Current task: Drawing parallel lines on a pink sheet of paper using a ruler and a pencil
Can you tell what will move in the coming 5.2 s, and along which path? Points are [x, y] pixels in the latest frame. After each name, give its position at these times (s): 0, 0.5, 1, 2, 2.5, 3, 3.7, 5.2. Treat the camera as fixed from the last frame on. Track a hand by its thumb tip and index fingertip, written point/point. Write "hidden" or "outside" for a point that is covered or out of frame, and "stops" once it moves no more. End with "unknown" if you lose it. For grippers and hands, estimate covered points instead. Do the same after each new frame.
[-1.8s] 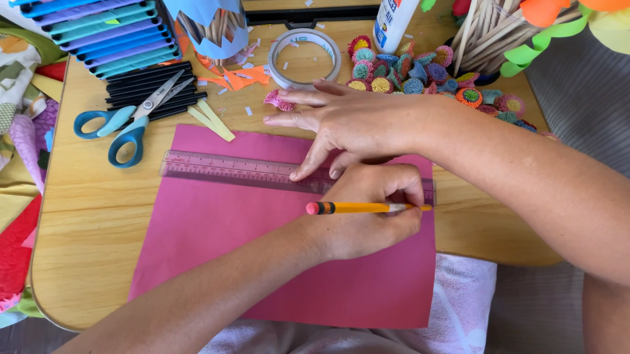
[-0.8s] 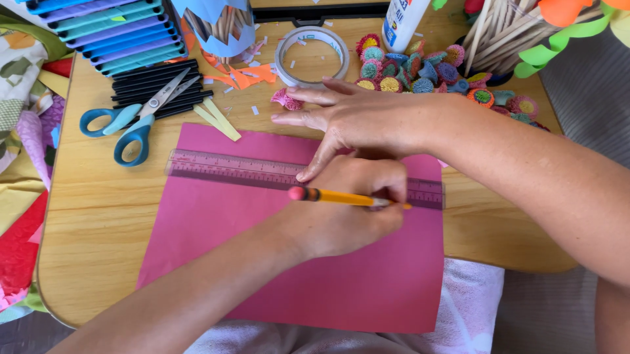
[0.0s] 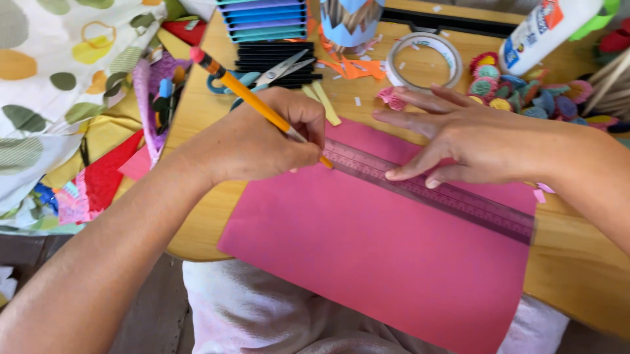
yellow pencil: [266, 112] [202, 82] [188, 82] [299, 275] [255, 235] [255, 232] [254, 211] [248, 206]
clear plastic ruler: [404, 184] [398, 179] [397, 179] [395, 197] [391, 203] [390, 202] [389, 200] [385, 198]
left hand: [307, 153]/[311, 158] [243, 127]/[248, 131] [236, 124]/[240, 129] [328, 257]/[321, 238] [286, 204]/[277, 175] [285, 202]/[273, 170] [286, 198]/[277, 172] [281, 202]/[272, 176]
right hand: [433, 183]/[386, 179] [430, 179]/[389, 178] [432, 179]/[389, 178] [400, 291]/[392, 234] [430, 263]/[394, 233] [423, 264]/[392, 234] [417, 277]/[390, 244] [416, 271]/[391, 239]

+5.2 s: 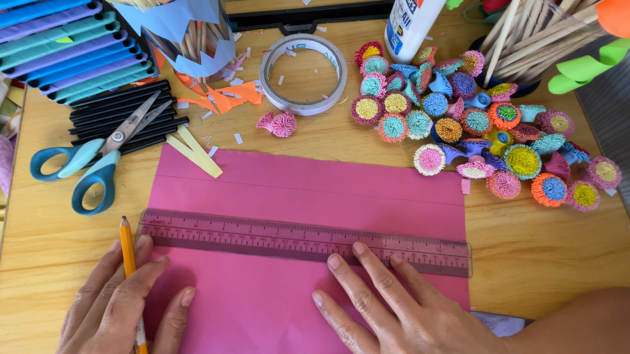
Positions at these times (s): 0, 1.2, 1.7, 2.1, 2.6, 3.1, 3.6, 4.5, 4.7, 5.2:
yellow pencil: [137, 315] [146, 341] [150, 342] [143, 333] [147, 314] [146, 314] [145, 316] outside outside outside
clear plastic ruler: [305, 243] [314, 247] [310, 249] [308, 246] [309, 240] [307, 239] [307, 241] [305, 252] [304, 255] [326, 251]
left hand: [185, 287]/[162, 263] [185, 292]/[163, 268] [187, 293]/[162, 269] [184, 288]/[163, 265] [193, 281]/[169, 261] [190, 279]/[168, 261] [191, 283]/[167, 263] [189, 300]/[162, 279] [162, 304]/[164, 280] [177, 318]/[160, 258]
right hand: [356, 322]/[320, 295] [367, 323]/[327, 295] [365, 323]/[324, 296] [361, 328]/[324, 296] [355, 322]/[322, 291] [355, 319]/[320, 290] [352, 326]/[321, 292] [365, 249]/[323, 248] [366, 234]/[322, 243] [360, 239]/[293, 249]

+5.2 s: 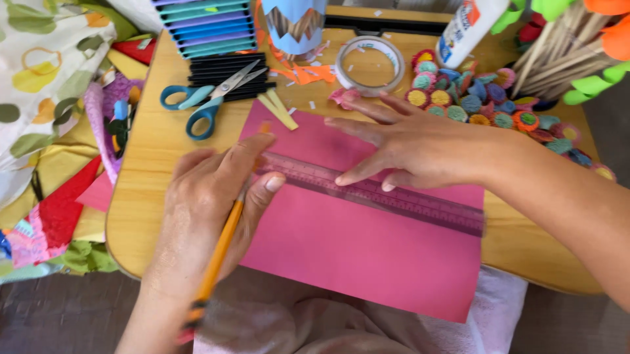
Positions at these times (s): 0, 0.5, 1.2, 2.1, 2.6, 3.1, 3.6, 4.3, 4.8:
yellow pencil: [226, 234] [427, 224] [440, 223] [270, 155] [160, 110] [138, 106] [244, 163] [183, 135] [181, 163]
clear plastic ruler: [362, 192] [355, 184] [355, 184] [366, 189] [363, 186] [357, 184] [359, 185] [333, 172] [334, 166]
pink sheet of paper: [356, 210] [356, 210] [356, 210] [356, 210] [356, 210] [356, 210] [356, 209] [333, 195] [332, 191]
left hand: [278, 177]/[269, 141] [471, 236]/[479, 237] [477, 234]/[485, 235] [321, 185]/[326, 189] [220, 153]/[216, 159] [194, 151]/[194, 155] [282, 137]/[286, 121] [207, 128]/[201, 98] [210, 139]/[199, 118]
right hand: [390, 188]/[338, 184] [397, 177]/[346, 179] [395, 181]/[346, 181] [392, 183]/[342, 179] [393, 180]/[344, 177] [392, 179]/[343, 177] [366, 241]/[343, 179] [347, 224]/[321, 176] [346, 215]/[322, 168]

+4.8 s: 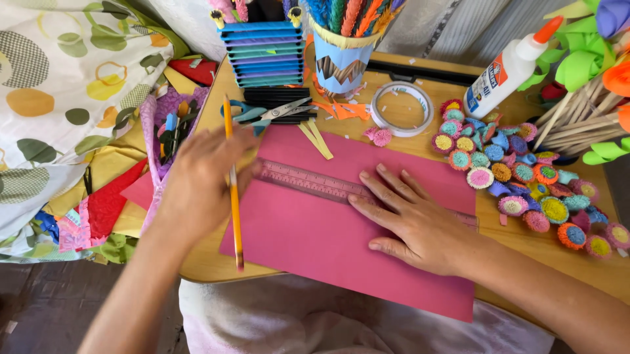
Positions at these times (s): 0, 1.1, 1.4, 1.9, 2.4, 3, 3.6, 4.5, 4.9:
yellow pencil: [233, 183] [269, 261] [266, 257] [265, 253] [259, 249] [257, 243] [257, 243] [257, 240] [251, 239]
clear plastic ruler: [362, 197] [366, 195] [364, 211] [362, 208] [360, 214] [356, 211] [354, 209] stops
pink sheet of paper: [356, 218] [361, 209] [358, 196] stops
left hand: [259, 164]/[254, 146] [291, 235]/[287, 213] [292, 236]/[281, 210] [292, 235]/[281, 210] [289, 228]/[267, 206] [285, 223]/[260, 202] [283, 224]/[261, 200] [293, 225]/[267, 201] [292, 229]/[263, 204]
right hand: [369, 243]/[351, 198] [377, 267]/[368, 218] [381, 314]/[367, 244] [380, 309]/[370, 240] [386, 313]/[375, 244] [386, 313]/[374, 246] [381, 312]/[372, 244] [378, 308]/[371, 245] [380, 315]/[373, 245]

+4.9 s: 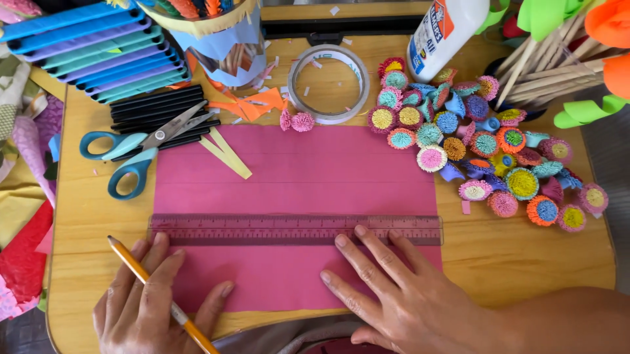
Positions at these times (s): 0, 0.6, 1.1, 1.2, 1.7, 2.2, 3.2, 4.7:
right hand: [352, 339]/[327, 273] [354, 337]/[328, 272] [370, 301]/[329, 273] [369, 301]/[328, 273] [370, 299]/[328, 272] [368, 300]/[329, 274] [361, 300]/[329, 272] [369, 297]/[327, 272]

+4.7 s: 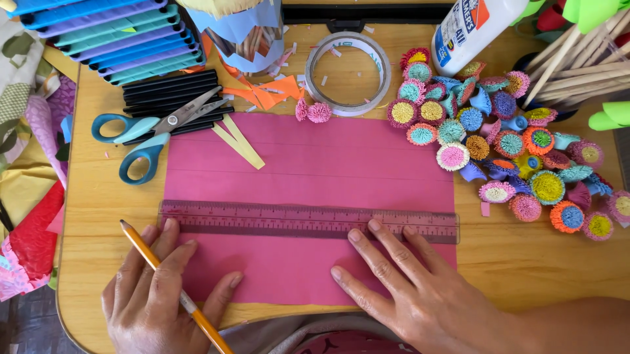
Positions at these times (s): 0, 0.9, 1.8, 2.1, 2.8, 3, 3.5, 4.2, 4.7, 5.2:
yellow pencil: [183, 297] [183, 297] [183, 299] [182, 300] [192, 308] [186, 312] [158, 338] [395, 317] [404, 315] [407, 315]
left hand: [237, 265]/[193, 249] [237, 265]/[192, 251] [239, 266]/[192, 252] [236, 269]/[191, 254] [230, 279]/[188, 257] [216, 278]/[185, 257] [182, 306]/[135, 237] [451, 279]/[450, 278] stops
right hand: [381, 297]/[339, 270] [379, 299]/[338, 270] [378, 301]/[339, 271] [379, 302]/[337, 273] [384, 226]/[342, 224] [364, 215]/[330, 219] [378, 210]/[299, 215] [380, 222]/[306, 215] stops

